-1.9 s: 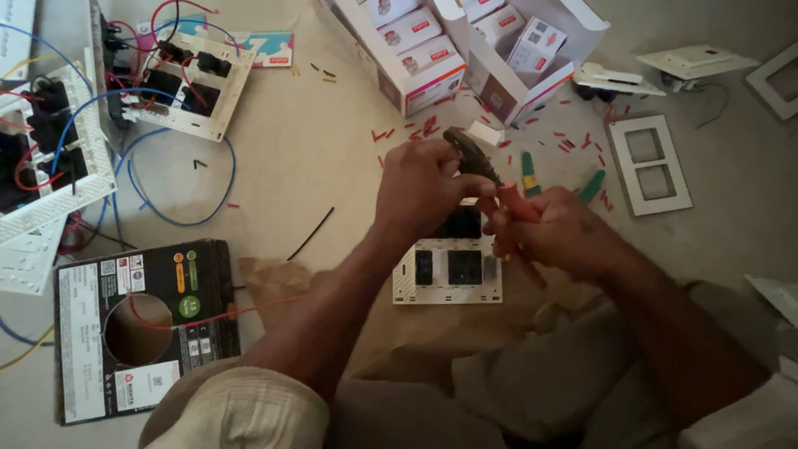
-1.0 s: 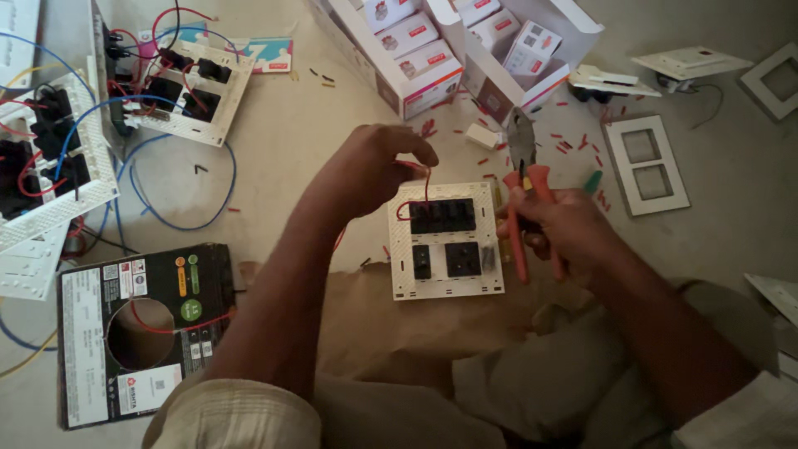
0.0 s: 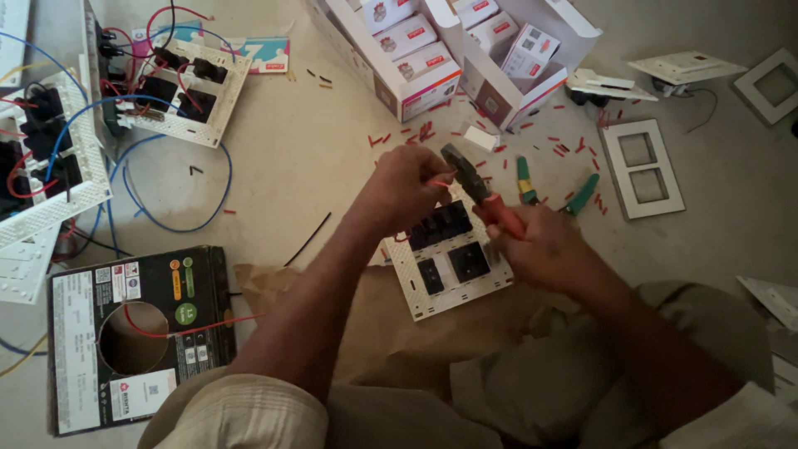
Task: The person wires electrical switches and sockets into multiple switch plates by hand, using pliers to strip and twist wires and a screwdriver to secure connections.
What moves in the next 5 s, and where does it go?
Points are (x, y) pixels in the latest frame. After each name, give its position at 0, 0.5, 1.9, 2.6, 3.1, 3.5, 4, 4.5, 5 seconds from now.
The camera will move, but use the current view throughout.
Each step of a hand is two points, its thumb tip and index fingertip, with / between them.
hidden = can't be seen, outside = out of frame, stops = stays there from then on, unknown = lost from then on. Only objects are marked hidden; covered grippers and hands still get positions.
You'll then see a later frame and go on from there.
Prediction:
orange-handled pliers: (490, 205) (488, 202) (491, 216) (528, 211) (532, 234) (539, 267) stops
long red wire: (247, 318) (255, 314) (270, 310) (357, 271) (353, 268) (349, 263) (240, 322) (248, 318) (248, 320)
short red jumper wire: (438, 183) (439, 182) (444, 182) (414, 184) (414, 184) (405, 195) (454, 209) (473, 199) (464, 201)
left hand: (448, 190)/(446, 179) (443, 179)/(440, 173) (470, 202)/(442, 189) (420, 199)/(417, 120) (401, 149)/(423, 109) (402, 110)/(422, 129) (452, 188)/(445, 193) (453, 196)/(457, 191) (450, 200)/(454, 191)
right hand: (495, 232)/(495, 236) (491, 225)/(505, 226) (479, 229)/(487, 261) (521, 242)/(550, 245) (422, 193)/(430, 145) (431, 194)/(432, 183) (471, 212)/(473, 197) (470, 205)/(470, 192) (472, 202)/(469, 207)

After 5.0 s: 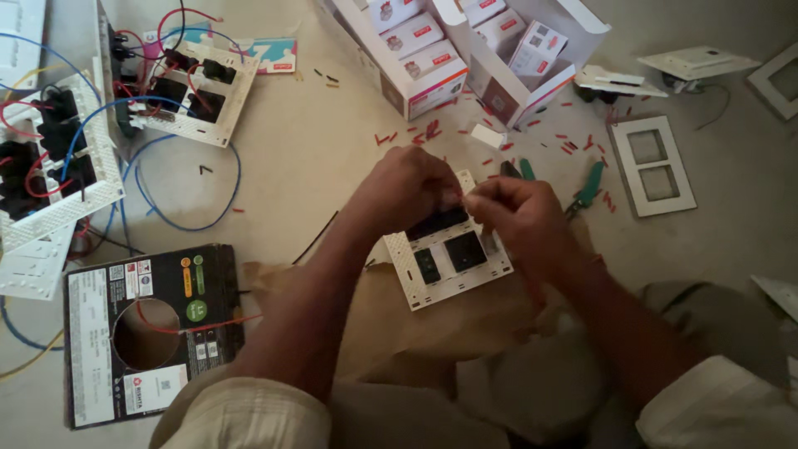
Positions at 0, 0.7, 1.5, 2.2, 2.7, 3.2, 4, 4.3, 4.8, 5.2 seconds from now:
long red wire: (249, 318) (267, 312) (272, 307) (378, 257) (377, 262) (269, 311) stops
short red jumper wire: (456, 200) (459, 191) (476, 194) (472, 185) (475, 180) (473, 192) (461, 188) (456, 181) (458, 195) (457, 184)
left hand: (449, 200)/(453, 191) (459, 182)/(465, 179) (465, 191)/(462, 184) (461, 183)/(461, 184) (461, 181)/(461, 184) (451, 195)/(452, 186) (454, 193)/(452, 186) (449, 189)/(453, 186) (458, 194)/(461, 188) (452, 191)/(454, 187)
right hand: (471, 202)/(468, 207) (485, 182)/(476, 190) (487, 184)/(481, 194) (473, 189)/(476, 177) (476, 183)/(485, 176) (476, 186)/(472, 200) (472, 188)/(468, 201) (469, 194)/(476, 181) (477, 194)/(472, 206) (477, 198)/(477, 184)

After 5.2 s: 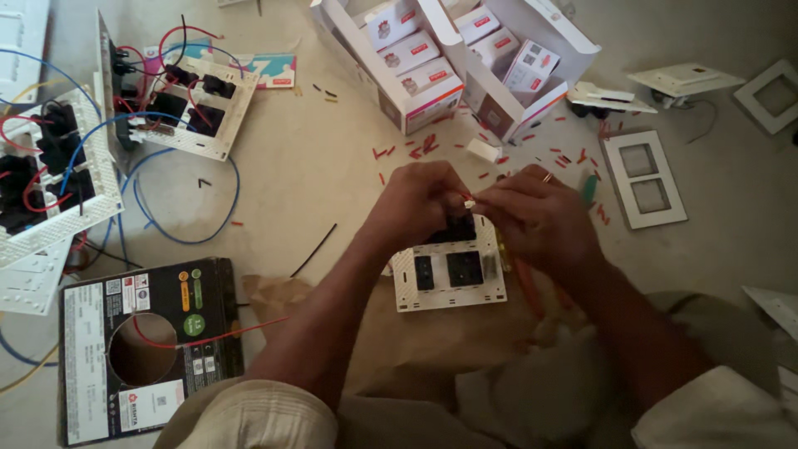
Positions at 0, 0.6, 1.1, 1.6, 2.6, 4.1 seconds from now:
white switch plate with black modules: (448, 254) (448, 254) (448, 254) (448, 254) (448, 254) (413, 269)
long red wire: (274, 322) (277, 323) (270, 323) (259, 326) (358, 265) (271, 298)
short red jumper wire: (465, 198) (455, 189) (467, 202) (462, 191) (444, 207) (397, 236)
left hand: (455, 202)/(457, 199) (452, 194)/(453, 191) (453, 205)/(460, 201) (456, 196)/(458, 196) (434, 205)/(439, 199) (396, 259)/(398, 234)
right hand: (480, 210)/(480, 196) (477, 207)/(486, 180) (481, 196)/(475, 209) (474, 196)/(482, 199) (492, 259)/(503, 237) (429, 212)/(437, 199)

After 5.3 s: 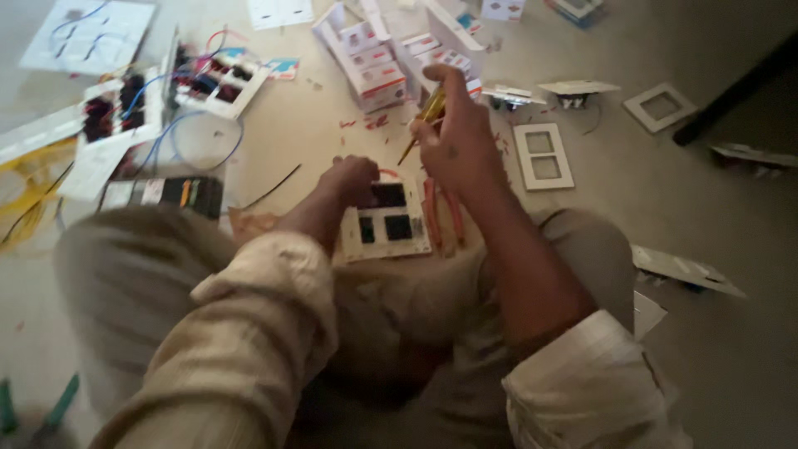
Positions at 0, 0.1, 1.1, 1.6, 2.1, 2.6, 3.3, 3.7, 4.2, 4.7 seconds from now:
white switch plate with black modules: (385, 216) (382, 216) (448, 260) stops
short red jumper wire: (388, 173) (385, 173) (457, 211) (457, 216) (457, 215) (455, 210) stops
yellow tester screwdriver: (424, 122) (429, 129) (494, 193) (493, 198) (486, 204) (478, 210) (480, 208) (479, 208) (473, 202) (487, 205)
left hand: (368, 201)/(373, 184) (375, 201)/(375, 182) (434, 242)/(439, 210) (430, 239)/(437, 212) (431, 240)/(436, 210) (427, 239)/(437, 207) stops
right hand: (416, 126)/(432, 77) (426, 136)/(441, 89) (478, 204)/(489, 158) (479, 209)/(489, 162) (471, 218)/(472, 172) (468, 221)/(464, 179) (465, 222)/(465, 171) (475, 226)/(473, 187) (484, 203)/(473, 170) (503, 213)/(485, 162)

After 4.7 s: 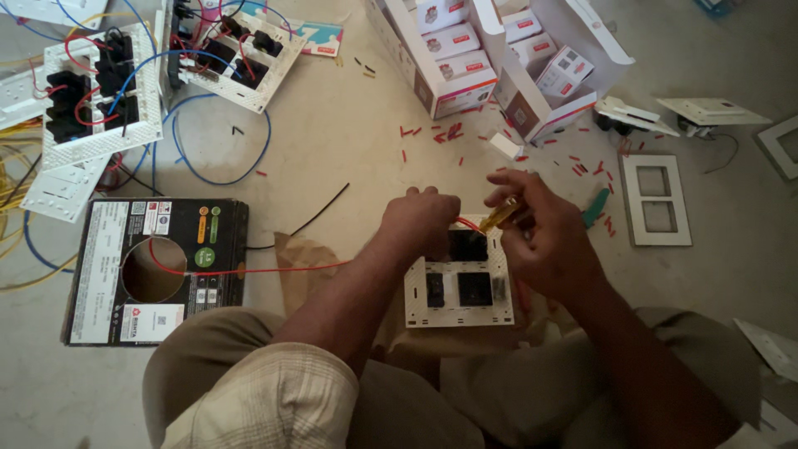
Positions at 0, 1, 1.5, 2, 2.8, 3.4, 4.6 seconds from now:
yellow tester screwdriver: (497, 217) (484, 206) (485, 208) (485, 215) (485, 215) (523, 229) (541, 226)
left hand: (437, 246)/(450, 220) (480, 228)/(470, 217) (474, 235)/(473, 212) (449, 240)/(459, 209) (466, 237)/(470, 222) (483, 245)/(493, 225) (491, 241)/(505, 212)

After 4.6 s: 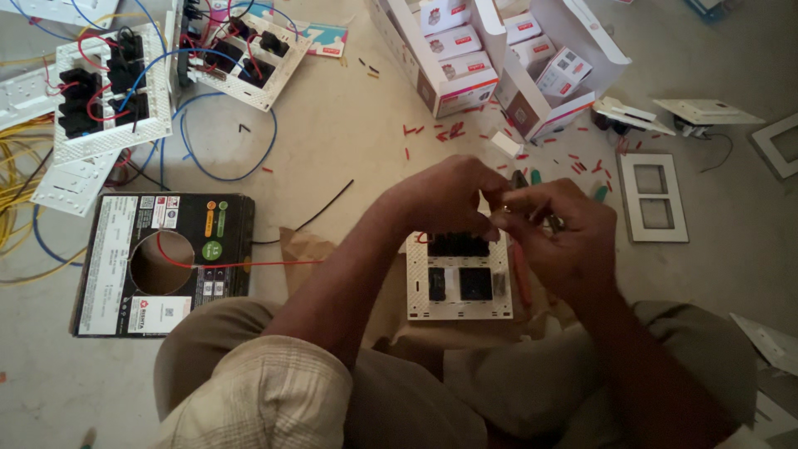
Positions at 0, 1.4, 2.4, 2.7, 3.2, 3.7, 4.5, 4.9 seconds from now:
yellow tester screwdriver: (539, 220) (495, 220) (503, 218) (516, 223) (518, 223) (508, 219) (500, 216) (501, 216)
left hand: (491, 236)/(505, 208) (468, 235)/(480, 211) (486, 245)/(494, 217) (487, 249)/(488, 214) (488, 247)/(502, 220) (485, 243)/(490, 218) (470, 242)/(477, 215) (460, 223)/(461, 216)

